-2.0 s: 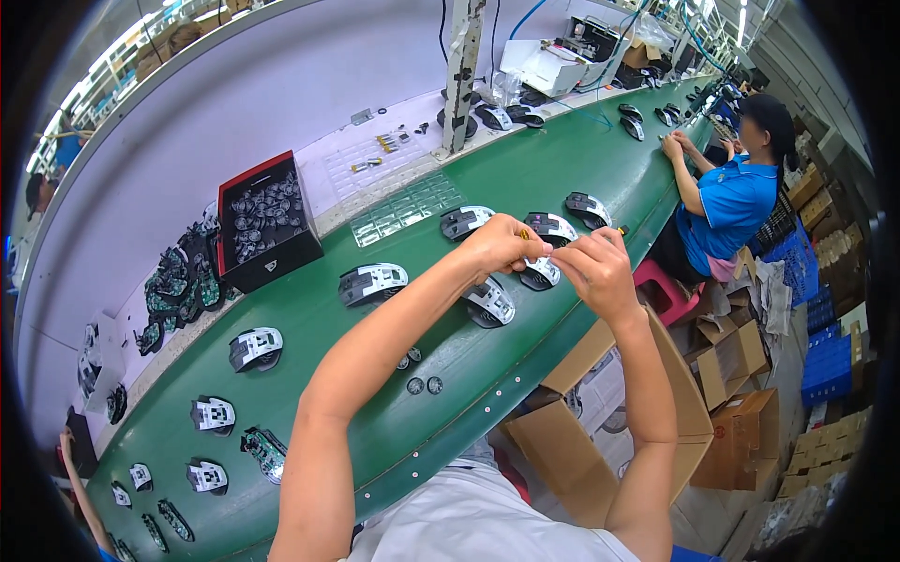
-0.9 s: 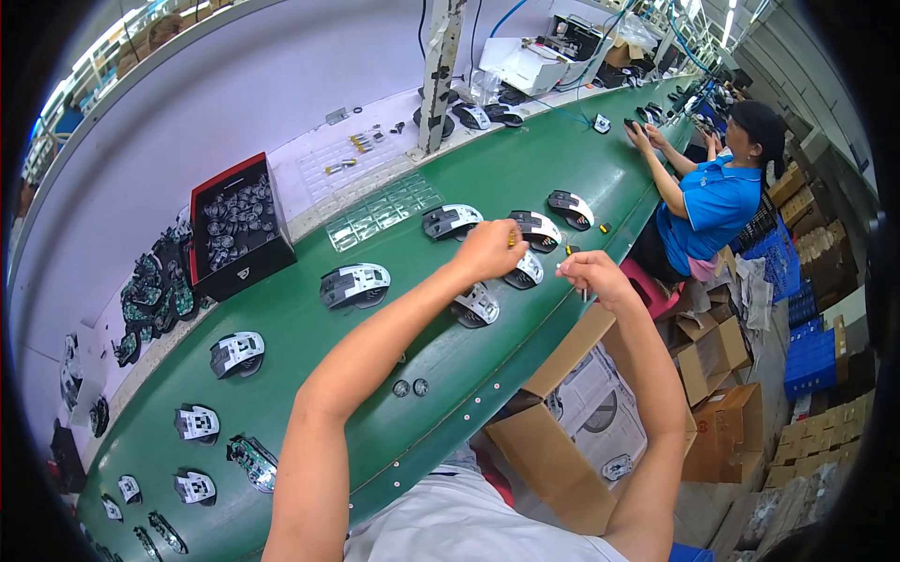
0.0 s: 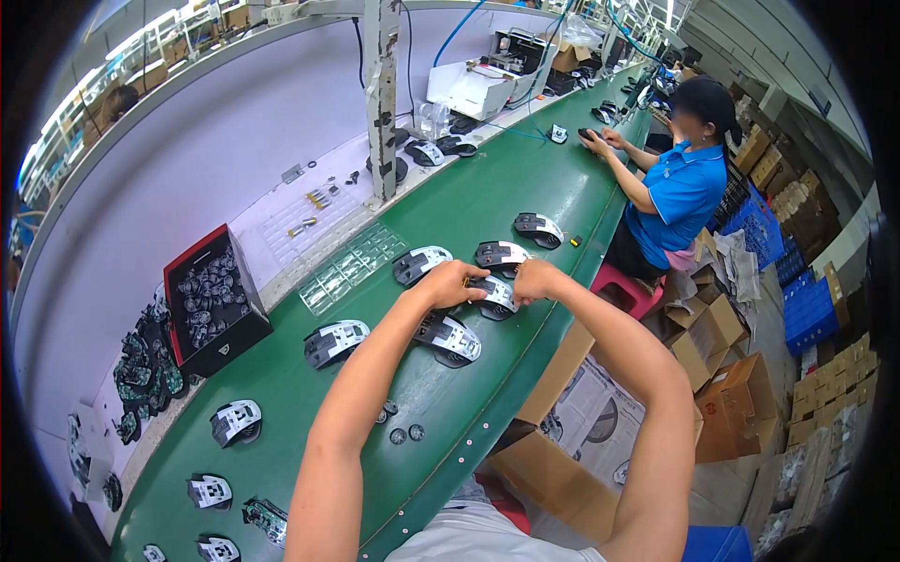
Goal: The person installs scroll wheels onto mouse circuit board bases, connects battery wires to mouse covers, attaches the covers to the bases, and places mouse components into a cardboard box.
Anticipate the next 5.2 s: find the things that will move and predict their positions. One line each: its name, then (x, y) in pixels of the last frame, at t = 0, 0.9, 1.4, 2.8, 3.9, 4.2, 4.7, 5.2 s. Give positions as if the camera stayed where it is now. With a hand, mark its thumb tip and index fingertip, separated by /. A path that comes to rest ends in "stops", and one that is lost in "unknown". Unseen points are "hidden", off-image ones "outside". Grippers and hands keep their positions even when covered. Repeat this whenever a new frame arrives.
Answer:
white and black mouse with open top: (494, 295) (497, 291) (498, 289) (504, 282) (520, 282) (520, 282) (514, 273) (514, 269)
small yellow battery with wires: (467, 282) (469, 277) (471, 276) (477, 267) hidden hidden (487, 262) (488, 259)
left hand: (484, 300)/(486, 275) (486, 292)/(491, 267) (487, 290)/(492, 267) (492, 282)/(494, 262) (514, 277)/(522, 268) (499, 266)/(508, 248) (498, 287)/(500, 255) (498, 285)/(500, 253)
right hand: (516, 300)/(519, 303) (520, 298)/(526, 293) (520, 294)/(522, 295) (523, 284)/(526, 286) (533, 273)/(534, 276) (534, 271)/(534, 274) (530, 278)/(535, 278) (526, 276)/(537, 270)

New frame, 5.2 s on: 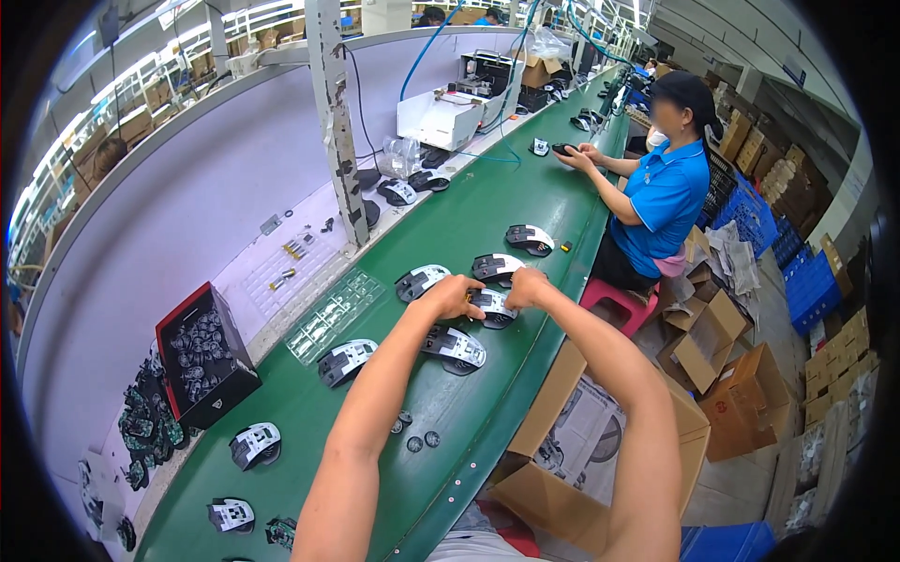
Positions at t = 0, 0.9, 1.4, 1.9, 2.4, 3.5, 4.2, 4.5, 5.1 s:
white and black mouse with open top: (491, 306) (498, 301) (500, 299) (498, 288) stops
white and black mouse with open top: (456, 348) (456, 348) (456, 348) (456, 348) (456, 348) (473, 325) (477, 358) (477, 355) (483, 350)
left hand: (480, 321)/(480, 287) (483, 314)/(484, 282) (486, 309)/(485, 277) (496, 285)/(488, 269) (454, 272)/(478, 291) (466, 345)/(471, 296) (477, 368)/(460, 332) (476, 375)/(464, 335) (480, 372)/(470, 338)
right hand: (510, 307)/(520, 299) (511, 301)/(517, 302) (517, 299)/(516, 296) (526, 292)/(537, 286) (462, 324)/(464, 308) (511, 338)/(506, 328) (501, 340)/(503, 333) (499, 345)/(502, 336) (507, 341)/(513, 332)

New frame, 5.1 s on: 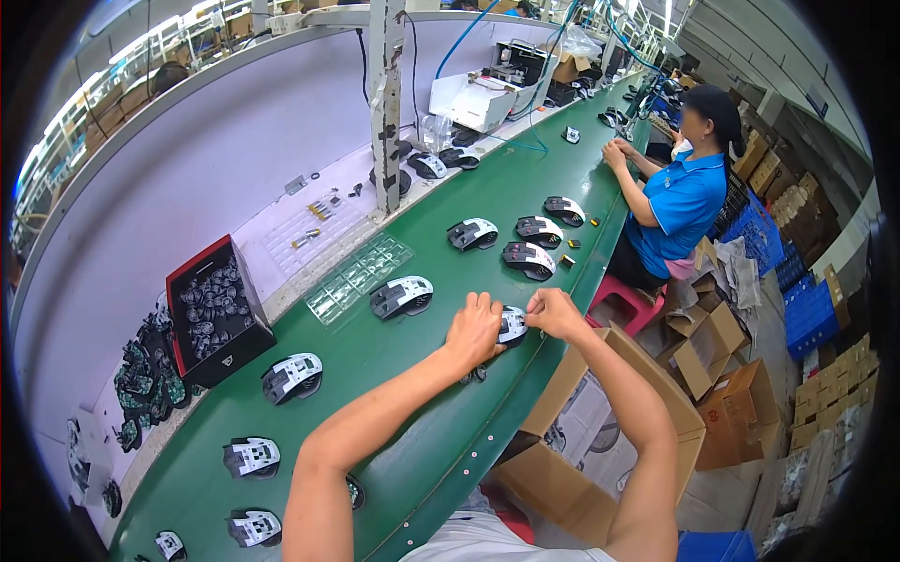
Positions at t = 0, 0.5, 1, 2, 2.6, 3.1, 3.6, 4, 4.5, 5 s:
white and black mouse with open top: (508, 325) (510, 323) (513, 320) (514, 316) (517, 314) (521, 311) stops
left hand: (499, 348)/(493, 313) (500, 344)/(496, 311) (502, 341)/(497, 309) (506, 338)/(497, 304) (508, 334)/(500, 300) (510, 332)/(503, 299) stops
right hand: (526, 320)/(532, 313) (527, 318)/(533, 310) (526, 313)/(531, 307) (525, 309)/(529, 305) (528, 304)/(530, 305) stops

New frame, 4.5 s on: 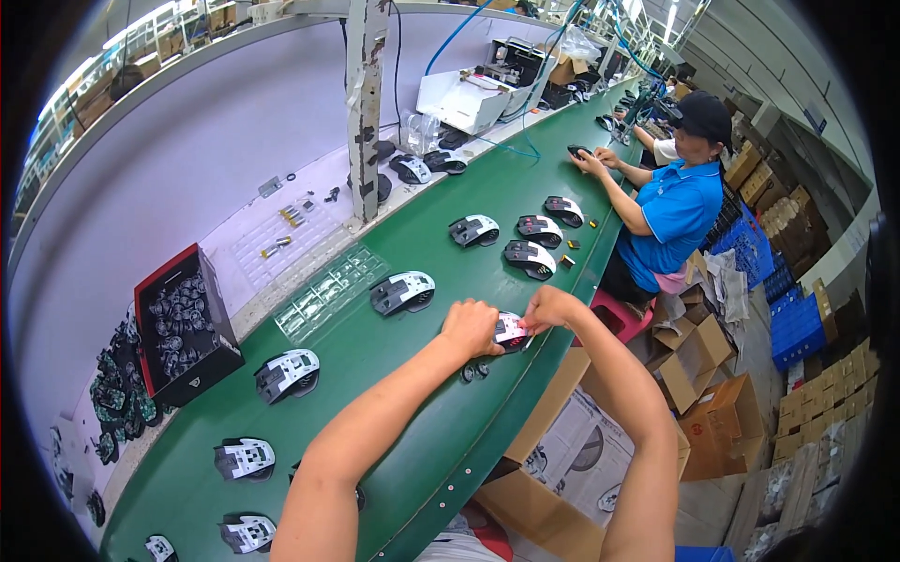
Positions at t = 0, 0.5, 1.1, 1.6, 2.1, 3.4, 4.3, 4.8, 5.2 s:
white and black mouse cover: (474, 230) (474, 230) (474, 230) (474, 230) (468, 218) (275, 411) (289, 380) (289, 380) (295, 369)
white and black mouse cover: (402, 294) (402, 294) (402, 294) (402, 294) (402, 294) (250, 449) (310, 431) stops
white and black mouse cover: (287, 375) (287, 375) (287, 375) (287, 375) (298, 366) (231, 484) (263, 432) stops
white and black mouse cover: (245, 459) (245, 459) (245, 459) (245, 459) (245, 459) (189, 502) (232, 455) stops
black scroll wheels: (474, 371) (474, 371) (474, 371) (474, 371) (474, 371) (474, 371) (492, 272) (462, 269) hidden
left hand: (498, 352)/(485, 320) (499, 351)/(486, 321) (469, 338)/(474, 297) (416, 408)/(423, 389) (282, 372)/(298, 332) (236, 486)/(241, 470) outside (309, 475)/(336, 436) (296, 408)/(322, 377)
right hand: (518, 324)/(525, 325) (521, 324)/(526, 325) (512, 334)/(507, 319) (439, 407)/(436, 395) (397, 235)/(427, 218) (285, 443)/(256, 409) (502, 275)/(502, 258) (451, 261)/(455, 242) (469, 273)/(465, 265)

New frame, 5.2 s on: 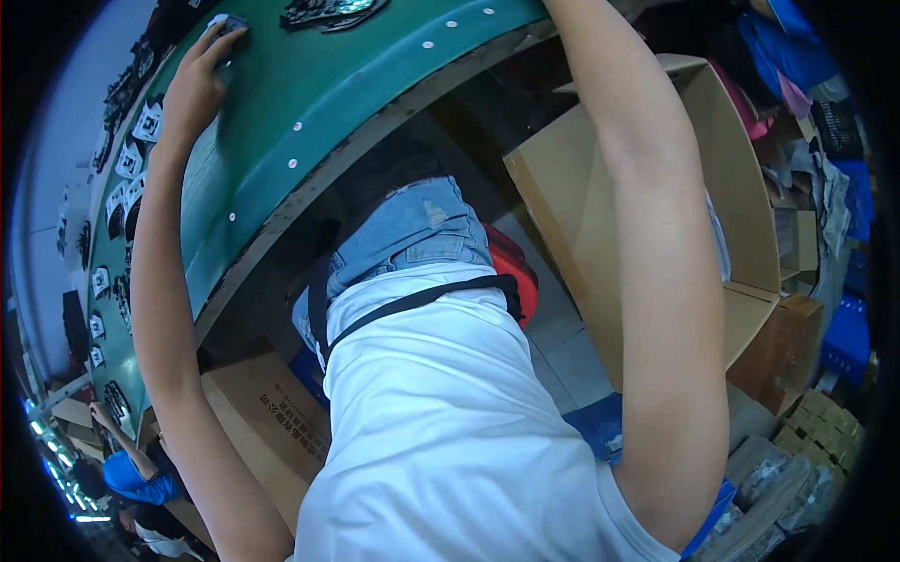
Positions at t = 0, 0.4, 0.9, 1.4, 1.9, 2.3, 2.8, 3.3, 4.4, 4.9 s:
white and black mouse cover: (228, 31) (215, 35) (201, 44) (244, 32) (272, 37) (263, 122) (244, 125) (204, 135) (225, 134) (218, 138)
mouse base with green circuit board: (330, 11) (330, 11) (330, 11) (330, 11) (330, 11) (330, 11) (330, 11) outside (294, 109) (302, 108)
black scroll wheel: hidden hidden hidden hidden hidden outside (323, 56) outside (293, 91) (295, 93)
left hand: (209, 67)/(242, 25) (196, 78)/(226, 36) (186, 89)/(211, 50) (205, 63)/(218, 44) (306, 31)/(265, 11) (287, 155)/(237, 101) (270, 188)/(215, 115) (220, 165)/(190, 124) (253, 191)/(233, 158) (243, 197)/(226, 169)
right hand: outside outside outside outside outside outside (310, 77)/(289, 50) outside (287, 101)/(257, 86) (307, 100)/(249, 86)

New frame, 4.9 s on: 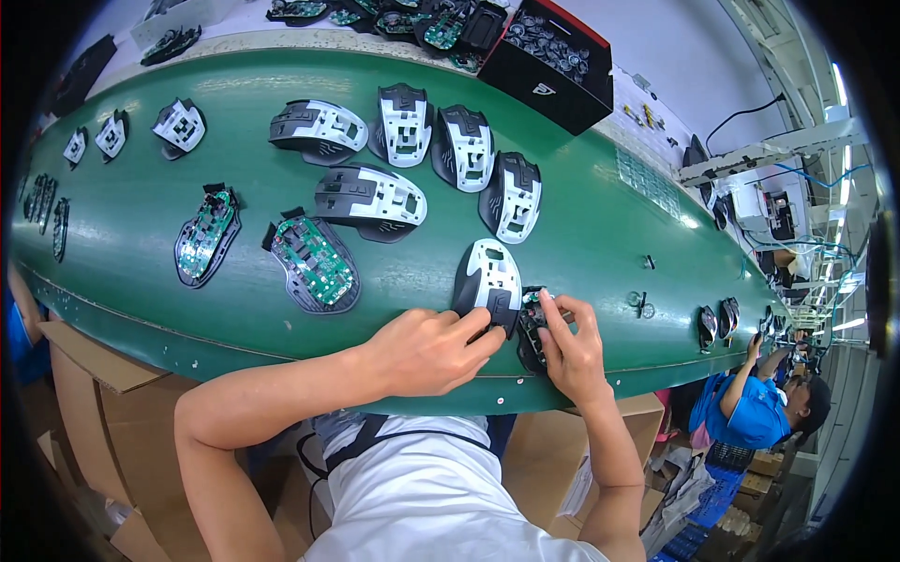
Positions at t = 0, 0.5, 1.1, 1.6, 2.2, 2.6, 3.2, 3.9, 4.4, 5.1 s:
white and black mouse cover: (489, 287) (491, 287) (483, 290) (477, 283) (456, 268) (443, 332) (585, 335) (541, 315) (556, 308) (556, 308)
black scroll wheel: (537, 312) (536, 298) (532, 296) (527, 293) (531, 299) (534, 303) (534, 303) hidden hidden hidden
left hand: (475, 357)/(490, 334) (468, 349)/(487, 329) (458, 324)/(484, 279) (455, 338)/(504, 267) (411, 324)/(432, 272) (450, 351)/(442, 310) (473, 430)/(478, 387) (434, 417)/(441, 394) (438, 412)/(442, 390) (430, 411)/(434, 388)
right hand: (542, 331)/(544, 297) (545, 301)/(533, 275) (535, 308)/(533, 283) (534, 301)/(534, 280) (444, 308)/(469, 253) (452, 382)/(466, 356) (573, 341)/(601, 306) (540, 293)/(565, 249) (546, 299)/(566, 262) (557, 293)/(569, 253)

